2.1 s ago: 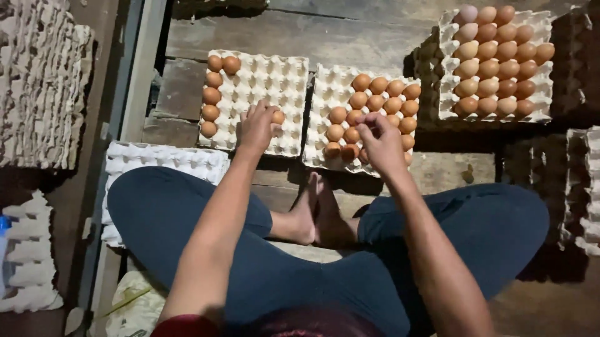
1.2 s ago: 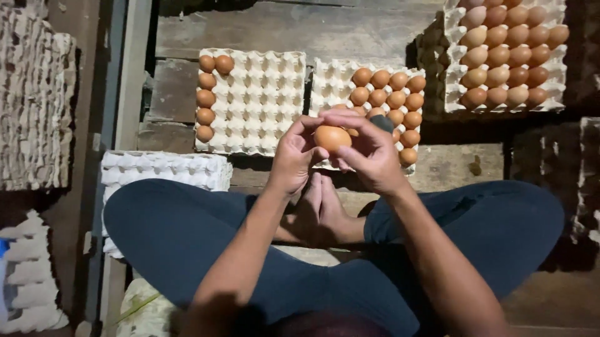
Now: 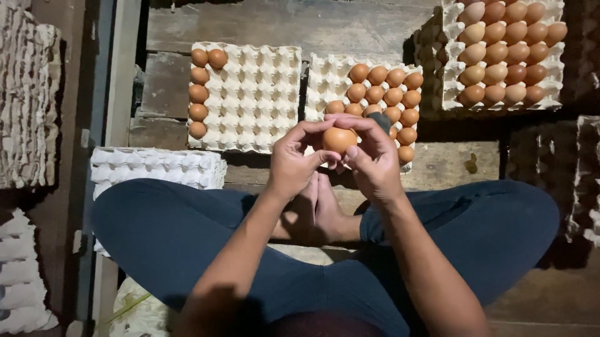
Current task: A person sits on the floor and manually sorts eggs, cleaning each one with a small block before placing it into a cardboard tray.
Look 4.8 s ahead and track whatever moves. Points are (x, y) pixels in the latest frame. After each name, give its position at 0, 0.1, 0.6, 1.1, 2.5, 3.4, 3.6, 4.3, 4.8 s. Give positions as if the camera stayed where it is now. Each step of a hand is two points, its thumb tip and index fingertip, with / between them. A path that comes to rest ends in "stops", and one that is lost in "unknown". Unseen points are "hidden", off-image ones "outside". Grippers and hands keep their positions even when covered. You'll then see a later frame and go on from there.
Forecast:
right hand: (348, 145)/(340, 123) (344, 145)/(340, 125) (343, 153)/(335, 122) (345, 150)/(346, 118) (351, 151)/(345, 127) (354, 148)/(348, 129) (351, 149)/(348, 130) (344, 149)/(348, 126) (362, 150)/(353, 127)

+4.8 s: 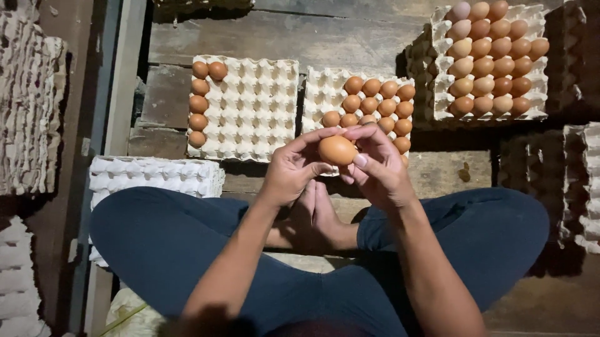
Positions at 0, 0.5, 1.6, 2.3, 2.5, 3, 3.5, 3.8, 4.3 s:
left hand: (338, 165)/(335, 128) (341, 165)/(336, 132) (342, 173)/(335, 138) (342, 174)/(334, 142) (332, 160)/(328, 138) (340, 172)/(329, 143) (341, 166)/(334, 131) (335, 163)/(338, 134) (340, 166)/(342, 139)
right hand: (358, 157)/(350, 135) (349, 153)/(345, 134) (352, 158)/(347, 137) (346, 159)/(339, 130) (350, 161)/(343, 135) (339, 164)/(335, 139) (343, 156)/(339, 135) (342, 156)/(342, 133) (343, 157)/(345, 137)

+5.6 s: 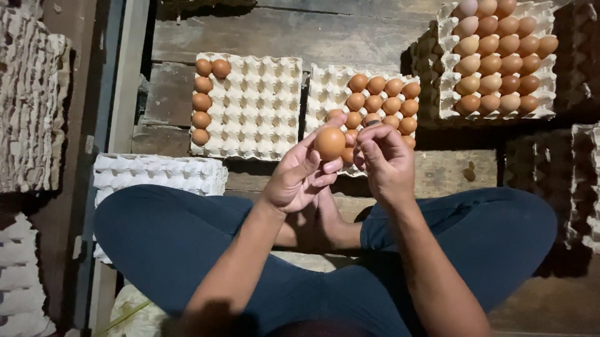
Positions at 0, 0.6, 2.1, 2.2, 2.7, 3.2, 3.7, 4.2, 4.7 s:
brown egg: (329, 143) (328, 141) (343, 153) (344, 151) (340, 151) stops
left hand: (316, 149)/(337, 118) (313, 137)/(336, 123) (347, 171)/(350, 128) (350, 172)/(351, 127) (351, 174)/(349, 127) (350, 174)/(347, 129) (353, 177)/(350, 131) (353, 177)/(346, 123) (347, 173)/(342, 125)
right hand: (365, 139)/(360, 138) (358, 144)/(362, 140) (350, 157)/(351, 132) (349, 161)/(349, 133) (347, 159)/(350, 134) (346, 161)/(350, 138) (349, 161)/(351, 139) (348, 161)/(347, 139) (349, 156)/(347, 136)

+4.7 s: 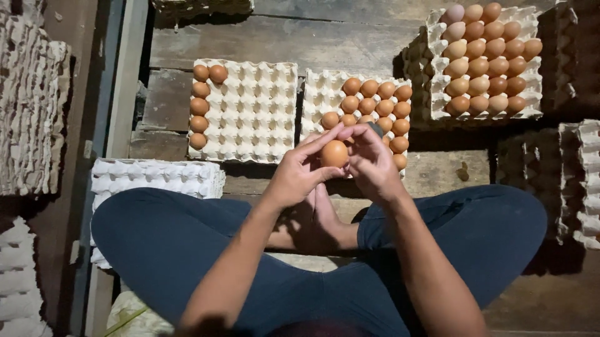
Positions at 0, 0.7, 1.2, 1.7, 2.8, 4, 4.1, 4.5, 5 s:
brown egg: (335, 154) (322, 140) (316, 138) (333, 148) (331, 155) (334, 168) (323, 156) (324, 159) (338, 161)
small dark gray scrubbing block: (374, 129) (372, 134) (354, 128) (347, 146) (346, 167) (347, 155) (332, 166) (334, 165) (352, 147)
left hand: (345, 174)/(340, 126) (316, 148)/(325, 120) (324, 149)/(315, 122) (337, 160)/(331, 130) (339, 167)/(331, 141) (341, 181)/(332, 155) (329, 164)/(321, 142) (330, 169)/(322, 146) (343, 173)/(336, 148)
right hand: (347, 157)/(345, 137) (368, 145)/(382, 134) (352, 125)/(359, 127) (350, 129)/(350, 134) (349, 149)/(344, 159) (354, 148)/(349, 154) (332, 156)/(330, 163) (336, 154)/(331, 163) (362, 141)/(356, 147)

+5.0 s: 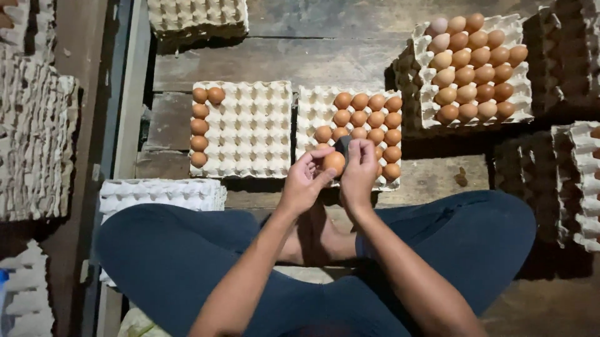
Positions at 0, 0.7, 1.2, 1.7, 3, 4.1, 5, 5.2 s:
brown egg: (334, 163) (336, 165) (288, 136) (327, 152) (325, 158) (323, 163) (327, 159) (322, 151)
small dark gray scrubbing block: (343, 147) (346, 150) (373, 144) (338, 158) (335, 161) (333, 172) (338, 153) (328, 166)
left hand: (339, 173)/(331, 150) (343, 178)/(334, 152) (285, 140)/(288, 121) (334, 160)/(324, 132) (335, 166)/(323, 147) (335, 172)/(325, 149) (336, 168)/(330, 142) (332, 161)/(322, 137)
right hand: (354, 142)/(348, 148) (354, 145)/(348, 154) (400, 134)/(391, 141) (344, 148)/(340, 157) (341, 149)/(338, 162) (339, 163)/(333, 172) (345, 142)/(338, 151) (337, 153)/(332, 165)

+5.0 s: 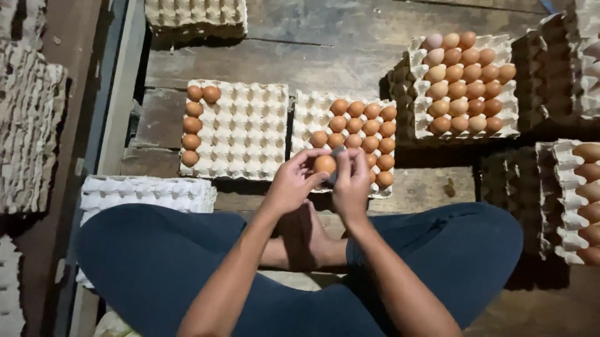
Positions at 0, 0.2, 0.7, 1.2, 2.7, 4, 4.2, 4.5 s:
brown egg: (324, 166) (319, 158) (331, 173) (325, 164) (320, 163) (327, 170) (313, 160) (324, 171)
small dark gray scrubbing block: (336, 161) (325, 173) (343, 161) (337, 155) (330, 168) (332, 154) (323, 163) (330, 157)
left hand: (333, 175)/(328, 150) (329, 168)/(320, 143) (336, 186)/(332, 157) (333, 176)/(328, 149) (328, 172)/(324, 150) (331, 183)/(314, 135) (315, 170)/(300, 125) (326, 181)/(310, 134)
right hand: (343, 151)/(336, 159) (336, 161)/(329, 172) (354, 158)/(346, 166) (343, 155)/(336, 161) (337, 157)/(332, 167) (341, 145)/(335, 151) (321, 158)/(322, 167) (340, 154)/(331, 160)

